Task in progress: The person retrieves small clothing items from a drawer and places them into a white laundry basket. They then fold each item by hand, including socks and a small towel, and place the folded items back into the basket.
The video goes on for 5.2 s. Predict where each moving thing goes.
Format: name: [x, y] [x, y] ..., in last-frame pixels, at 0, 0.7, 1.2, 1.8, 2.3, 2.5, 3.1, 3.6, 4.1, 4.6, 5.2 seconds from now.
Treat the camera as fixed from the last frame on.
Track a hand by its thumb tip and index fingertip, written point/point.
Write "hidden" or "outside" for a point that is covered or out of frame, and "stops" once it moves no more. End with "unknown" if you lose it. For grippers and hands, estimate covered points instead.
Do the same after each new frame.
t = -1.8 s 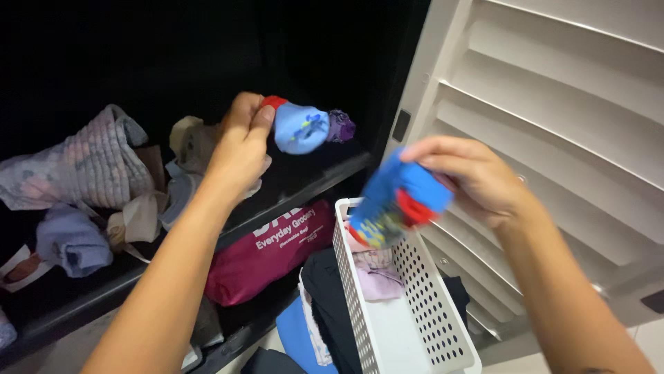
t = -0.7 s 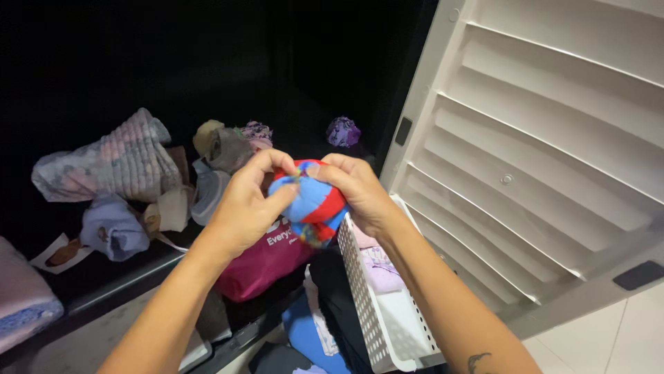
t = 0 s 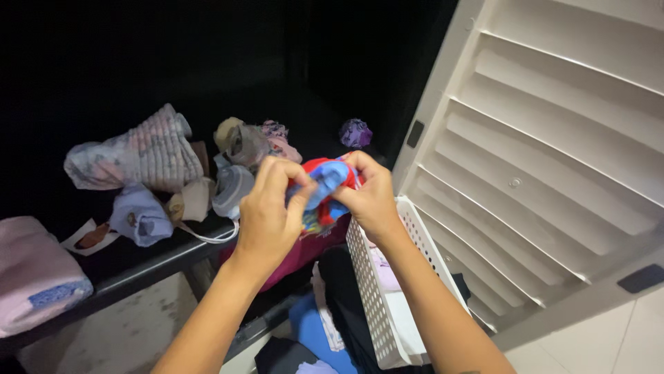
blue and red sock with yellow lettering: [320, 218] [332, 243] [342, 262] [376, 240] [390, 231] [383, 244] [360, 224] [368, 217] [364, 213] [345, 248] [355, 252]
blue and red sock with yellow lettering: [326, 182] [289, 188] [312, 209] [343, 194] [386, 175] [376, 187] [279, 208] [317, 208] [335, 227] [362, 200] [350, 203]
smaller blue and red sock: [320, 177] [279, 207] [283, 219] [272, 193] [288, 212] [305, 212] [238, 222] [284, 225] [311, 245] [267, 230] [287, 250]
left hand: [314, 188]/[299, 176] [277, 198]/[259, 197] [301, 212]/[302, 193] [269, 192]/[275, 178] [289, 211]/[322, 204] [301, 208]/[328, 199] [244, 204]/[271, 195] [287, 219]/[299, 186] [312, 231]/[329, 193] [263, 217]/[273, 213] [295, 206]/[301, 207]
right hand: [325, 185]/[337, 177] [288, 226]/[306, 222] [328, 198]/[323, 175] [389, 168]/[380, 159] [419, 155]/[400, 152] [396, 167]/[380, 162] [391, 197]/[381, 160] [389, 173]/[378, 165] [366, 198]/[354, 184] [397, 175]/[383, 169] [383, 194]/[375, 187]

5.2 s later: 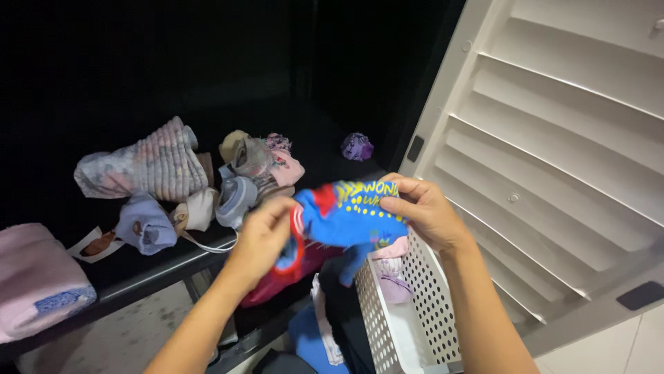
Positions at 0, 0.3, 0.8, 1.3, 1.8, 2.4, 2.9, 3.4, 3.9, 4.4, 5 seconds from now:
blue and red sock with yellow lettering: [355, 262] [361, 261] [366, 276] [373, 269] [379, 279] [371, 239] [351, 233] [349, 233] [348, 236] [376, 221] [343, 235]
blue and red sock with yellow lettering: [351, 213] [334, 207] [315, 242] [336, 222] [329, 243] [333, 243] [316, 227] [314, 211] [312, 228] [311, 214] [317, 198]
smaller blue and red sock: [287, 258] [280, 237] [278, 258] [288, 270] [277, 278] [300, 284] [307, 285] [307, 280] [285, 264] [278, 258] [301, 262]
left hand: [297, 215]/[303, 216] [275, 189]/[281, 183] [303, 223]/[310, 215] [321, 236]/[305, 189] [315, 218]/[329, 228] [328, 222]/[345, 231] [338, 240]/[340, 220] [330, 229]/[325, 193] [301, 208]/[300, 217] [296, 207]/[288, 204] [317, 204]/[311, 200]
right hand: [383, 205]/[376, 198] [368, 213]/[362, 205] [334, 241]/[331, 239] [359, 200]/[343, 196] [354, 210]/[350, 217] [387, 176]/[385, 175] [381, 174]/[374, 171] [346, 218]/[344, 187] [354, 207]/[347, 192] [392, 196]/[382, 182] [343, 213]/[336, 184]

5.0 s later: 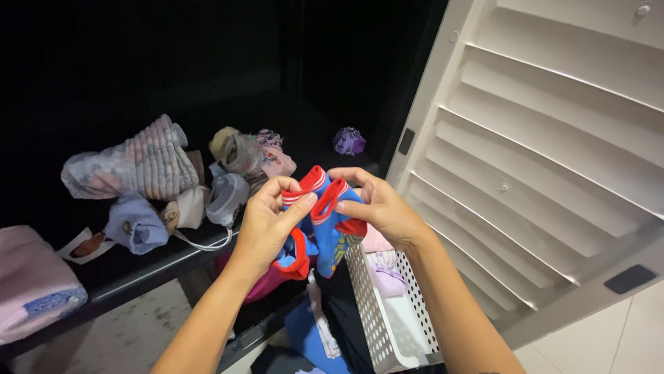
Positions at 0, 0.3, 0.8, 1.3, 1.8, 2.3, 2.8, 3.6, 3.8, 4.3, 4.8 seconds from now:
blue and red sock with yellow lettering: [336, 229] [344, 237] [344, 236] [380, 215] [331, 229] [303, 198] [294, 197] [314, 231] [326, 242] [355, 212] [318, 256]
blue and red sock with yellow lettering: [309, 192] [314, 187] [310, 230] [312, 225] [296, 231] [277, 221] [280, 225] [282, 231] [295, 239] [303, 213] [311, 190]
smaller blue and red sock: [295, 256] [296, 258] [289, 270] [276, 269] [275, 270] [251, 241] [247, 239] [271, 268] [282, 272] [274, 261] [290, 264]
left hand: [309, 198]/[303, 194] [311, 196]/[311, 195] [303, 198]/[321, 209] [289, 187]/[321, 209] [289, 193]/[314, 228] [260, 176]/[287, 187] [235, 165]/[257, 178] [298, 204]/[316, 204] [308, 210]/[327, 215] [272, 189]/[302, 212] [284, 190]/[310, 202]
right hand: [335, 206]/[328, 177] [333, 200]/[323, 190] [337, 195]/[326, 193] [388, 164]/[373, 166] [338, 185]/[339, 185] [323, 223]/[317, 191] [329, 235]/[316, 217] [324, 214]/[321, 182] [328, 208]/[329, 191] [374, 178]/[370, 174] [293, 248]/[284, 230]

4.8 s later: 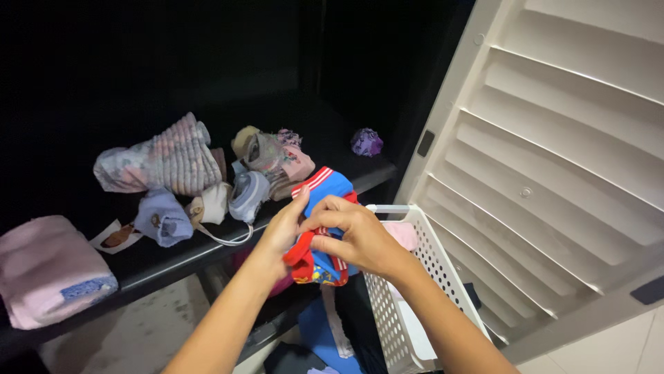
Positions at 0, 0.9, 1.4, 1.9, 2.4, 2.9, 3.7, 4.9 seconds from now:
blue and red sock with yellow lettering: [337, 255] [396, 250] [398, 249] [388, 253] [387, 242] [391, 251] [387, 251] [387, 281]
blue and red sock with yellow lettering: [330, 189] [320, 274] [317, 278] [319, 258] [317, 257] [308, 274] [295, 281] [298, 281]
smaller blue and red sock: [309, 262] [371, 204] [381, 206] [351, 190] [355, 190] [364, 222] [357, 233] [346, 264]
left hand: [304, 189]/[328, 201] [354, 222]/[342, 221] [350, 227]/[348, 226] [336, 208]/[330, 198] [335, 212]/[330, 201] [340, 212]/[348, 211] [328, 242]/[343, 204] [340, 233]/[343, 225]
right hand: [313, 246]/[305, 228] [395, 165]/[389, 180] [390, 192]/[376, 187] [365, 212]/[363, 201] [383, 180]/[374, 180] [360, 203]/[357, 185] [361, 201]/[358, 199] [352, 221]/[357, 229]

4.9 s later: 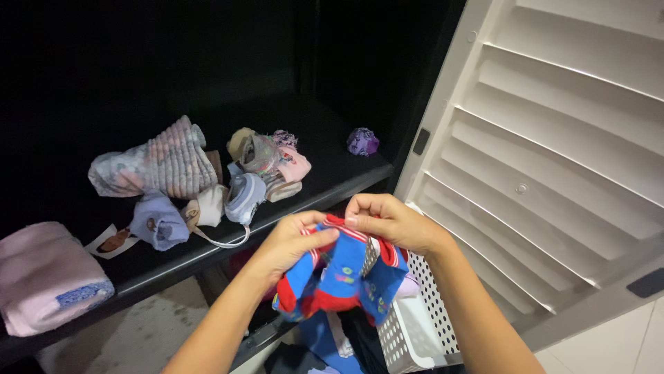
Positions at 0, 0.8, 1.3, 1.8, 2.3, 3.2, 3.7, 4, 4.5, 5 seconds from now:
blue and red sock with yellow lettering: [384, 280] [398, 272] [372, 220] [373, 181] [370, 278] [345, 240] [330, 224] [337, 233] [404, 209] [338, 186]
blue and red sock with yellow lettering: [296, 283] [313, 296] [294, 272] [312, 245] [328, 241] [319, 254] [298, 250] [298, 251] [316, 232] [332, 252]
smaller blue and red sock: [340, 265] [360, 233] [333, 177] [322, 161] stops
left hand: [336, 234]/[340, 226] [348, 253]/[356, 233] [309, 212]/[315, 205] [309, 210]/[308, 196] [323, 197]/[323, 177] [338, 218]/[331, 198] [309, 194]/[311, 182] [297, 189]/[302, 177] [307, 208]/[313, 201] [320, 201]/[328, 197]
right hand: [348, 222]/[353, 230] [369, 207]/[366, 208] [346, 152]/[343, 153] [364, 126]/[378, 116] [330, 207]/[331, 204] [327, 174]/[341, 165] [336, 245]/[338, 203] [346, 231]/[332, 219] [402, 183]/[401, 156] [350, 220]/[333, 208]

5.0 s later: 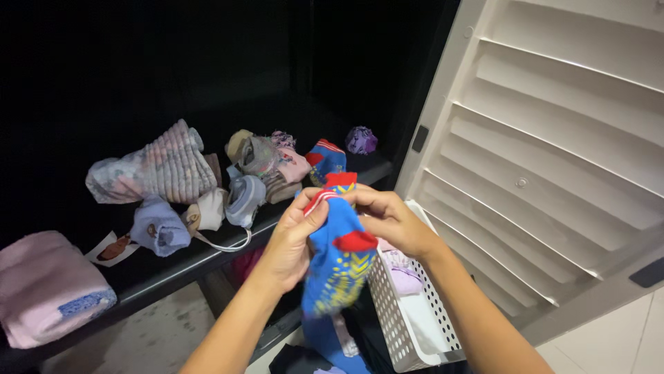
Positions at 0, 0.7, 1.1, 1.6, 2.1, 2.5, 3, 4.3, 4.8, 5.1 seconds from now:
blue and red sock with yellow lettering: [341, 186] [335, 188] [320, 188] [334, 180] [333, 179] [335, 177] hidden hidden hidden hidden
blue and red sock with yellow lettering: [337, 252] [341, 245] [340, 236] [345, 249] [349, 245] [341, 235] [186, 159] [2, 227] stops
left hand: [324, 202]/[331, 198] [323, 207]/[330, 209] [330, 211]/[329, 215] [321, 196]/[327, 196] [321, 198]/[327, 201] [329, 209]/[326, 195] [199, 139]/[152, 113] [74, 270]/outside [158, 250]/[166, 201] [152, 240]/[149, 177]
right hand: [354, 219]/[337, 208] [373, 210]/[360, 212] [360, 199]/[357, 195] [371, 190]/[364, 190] [365, 182]/[359, 185] [348, 193]/[343, 194] [353, 172]/[358, 163] [211, 229]/[210, 213] [244, 219]/[237, 192] [247, 226]/[241, 201]

